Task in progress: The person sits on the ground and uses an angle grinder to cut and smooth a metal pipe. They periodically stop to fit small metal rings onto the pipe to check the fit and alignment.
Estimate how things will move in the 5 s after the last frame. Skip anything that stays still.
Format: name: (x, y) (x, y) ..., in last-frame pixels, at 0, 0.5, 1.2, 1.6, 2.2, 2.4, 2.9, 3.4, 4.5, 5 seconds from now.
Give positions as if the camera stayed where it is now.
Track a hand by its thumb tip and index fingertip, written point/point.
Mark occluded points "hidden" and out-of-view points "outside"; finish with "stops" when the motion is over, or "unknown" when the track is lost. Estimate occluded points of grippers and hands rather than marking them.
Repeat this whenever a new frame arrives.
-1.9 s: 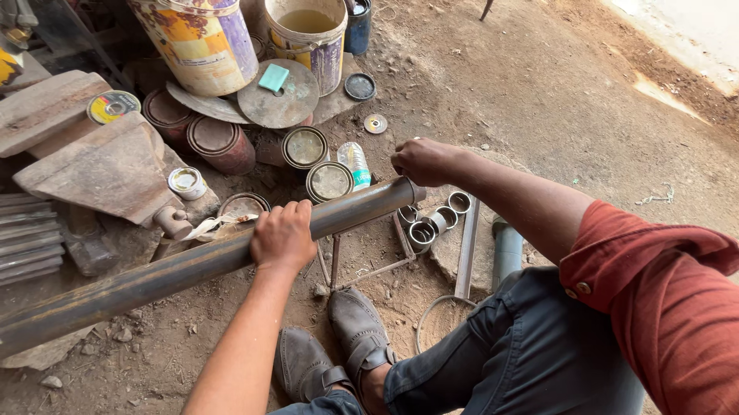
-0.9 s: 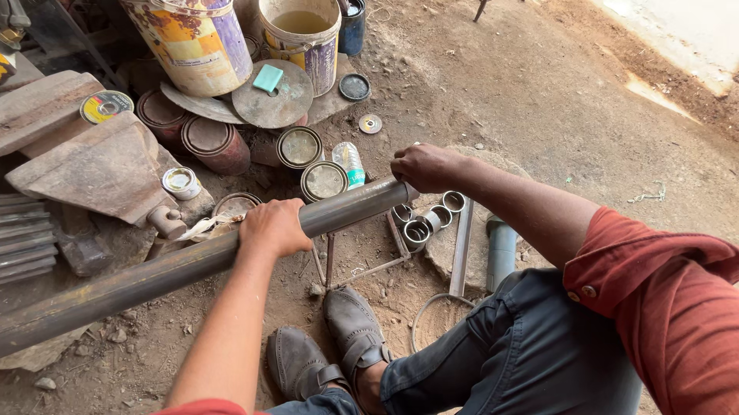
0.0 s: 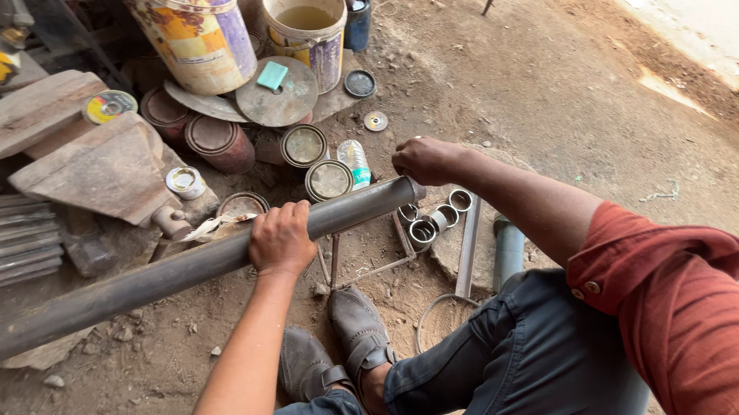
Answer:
long rusty steel pipe: (214, 258) (209, 257) (220, 255) (234, 249) (218, 252) (208, 253) (201, 256) (201, 256) (216, 249) (219, 248)
small metal ring: (413, 188) (408, 188) (414, 183) (418, 185) (417, 184) hidden hidden hidden hidden (456, 196)
left hand: (309, 232)/(302, 207) (303, 248)/(297, 223) (310, 246)/(306, 205) (311, 246)/(308, 208) (308, 245)/(306, 206) (308, 244)/(305, 210) (311, 243)/(302, 210) (303, 243)/(302, 213) stops
right hand: (400, 171)/(401, 171) (398, 176)/(400, 174) (448, 206)/(454, 210) (455, 231)/(454, 234) (426, 203)/(414, 145) (406, 219)/(393, 159) (407, 202)/(400, 172) (407, 202)/(401, 176) (465, 238)/(456, 211) (466, 205)/(450, 188)

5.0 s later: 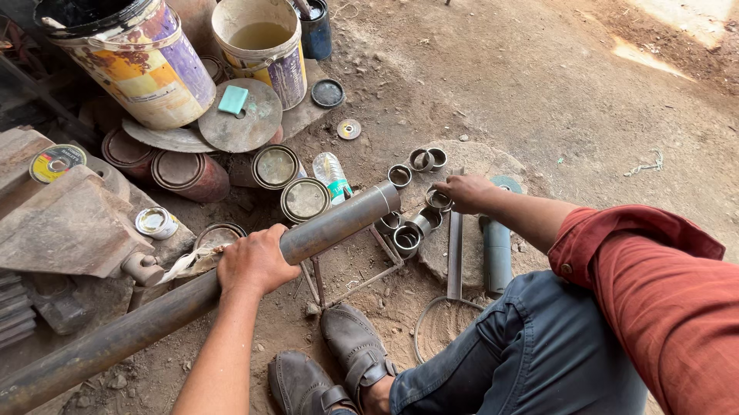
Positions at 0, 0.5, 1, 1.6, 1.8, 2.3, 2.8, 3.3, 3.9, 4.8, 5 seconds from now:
long rusty steel pipe: (203, 292) (207, 292) (211, 290) (188, 296) (181, 301) (184, 300) (184, 300) (184, 303) (184, 295) stops
blue-grey angle grinder: (497, 235) (497, 235) (500, 224) (552, 218) (529, 226) (534, 228) (519, 223) (511, 223) (488, 209) (433, 210) (432, 210)
left hand: (295, 270)/(282, 244) (298, 270)/(285, 244) (300, 267)/(285, 244) (294, 266)/(281, 238) (296, 266)/(280, 239) (299, 265)/(284, 238) (298, 266)/(283, 238) (298, 267)/(282, 240) (279, 258)/(276, 219) (278, 250)/(273, 234) (279, 251)/(274, 234)
right hand: (453, 202)/(435, 187) (493, 173)/(504, 161) (482, 239)/(508, 235) (549, 223)/(528, 212) (521, 230)/(503, 227) (563, 225)/(510, 228) (549, 220)/(508, 227) (543, 213)/(502, 226) (479, 209)/(482, 200) (431, 218)/(444, 203) (431, 218)/(444, 204)

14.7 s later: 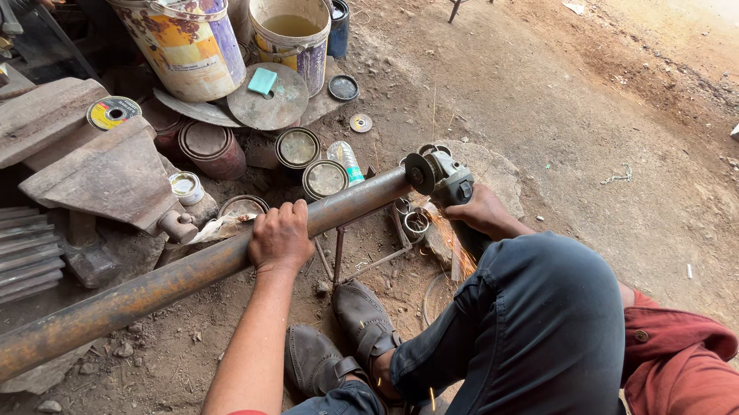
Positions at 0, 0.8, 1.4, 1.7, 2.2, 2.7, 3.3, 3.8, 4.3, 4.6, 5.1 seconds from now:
left hand: (301, 232)/(297, 214) (301, 231)/(297, 212) (306, 244)/(296, 221) (306, 243)/(297, 220) (307, 242)/(297, 218) (309, 243)/(297, 218) (307, 243)/(296, 219) (307, 243)/(295, 218) (305, 243)/(295, 219) (308, 250)/(300, 221) (296, 228)/(295, 210)

